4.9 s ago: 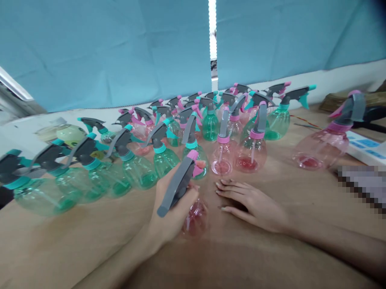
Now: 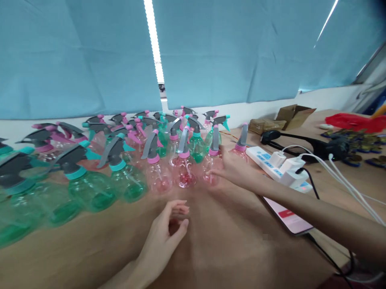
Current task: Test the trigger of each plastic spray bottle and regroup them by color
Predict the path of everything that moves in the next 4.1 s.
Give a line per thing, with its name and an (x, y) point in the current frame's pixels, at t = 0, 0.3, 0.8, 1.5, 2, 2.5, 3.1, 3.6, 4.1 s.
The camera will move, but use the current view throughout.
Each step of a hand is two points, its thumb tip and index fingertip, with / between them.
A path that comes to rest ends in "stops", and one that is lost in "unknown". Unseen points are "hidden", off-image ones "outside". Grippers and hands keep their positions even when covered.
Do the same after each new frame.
pink spray bottle: (239, 156) (239, 156) (239, 156) (237, 187) (140, 243) outside (29, 281) (37, 276) (51, 266)
left hand: (185, 219)/(186, 208) (189, 208)/(191, 201) (207, 207)/(209, 210) (196, 215)/(197, 214) (145, 241)/(144, 199) (27, 270)/(58, 225) (33, 250)/(64, 223) (40, 246)/(60, 231) (59, 234)/(76, 202)
right hand: (210, 171)/(214, 150) (211, 170)/(215, 146) (243, 158)/(246, 148) (231, 188)/(235, 175) (124, 275)/(131, 237) outside/(48, 274) (121, 270)/(130, 230) (122, 269)/(127, 231) (121, 269)/(125, 231)

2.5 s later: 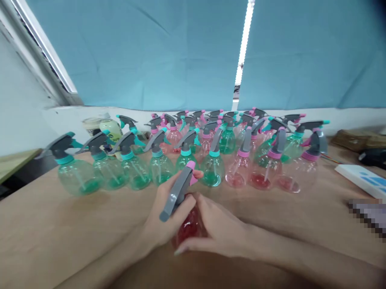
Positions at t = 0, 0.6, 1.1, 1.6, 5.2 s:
pink spray bottle: (189, 221) (183, 207) (185, 206) (188, 203) (194, 199)
left hand: (193, 198)/(201, 176) (188, 188)/(201, 177) (190, 187)/(198, 181) (193, 184)/(200, 165) (198, 179)/(201, 176)
right hand: (180, 258)/(184, 208) (216, 230)/(211, 202) (217, 229)/(210, 202) (217, 228)/(210, 201) (219, 225)/(210, 200)

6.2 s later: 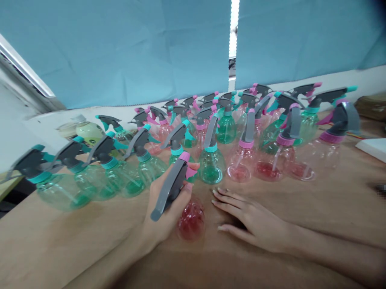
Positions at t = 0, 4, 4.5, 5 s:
pink spray bottle: (189, 210) hidden (216, 219) (376, 223)
right hand: (223, 231)/(211, 201) (226, 230)/(213, 218) (234, 267)/(224, 196) (361, 249)/(338, 201)

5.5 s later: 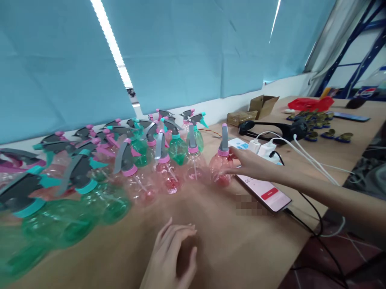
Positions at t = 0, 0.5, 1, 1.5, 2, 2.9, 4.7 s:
pink spray bottle: (223, 165) (218, 155) (218, 164) stops
left hand: (188, 248)/(196, 237) (189, 244)/(197, 235) outside unknown
right hand: (222, 171)/(226, 159) (217, 159)/(218, 147) (190, 227)/(181, 209) outside unknown

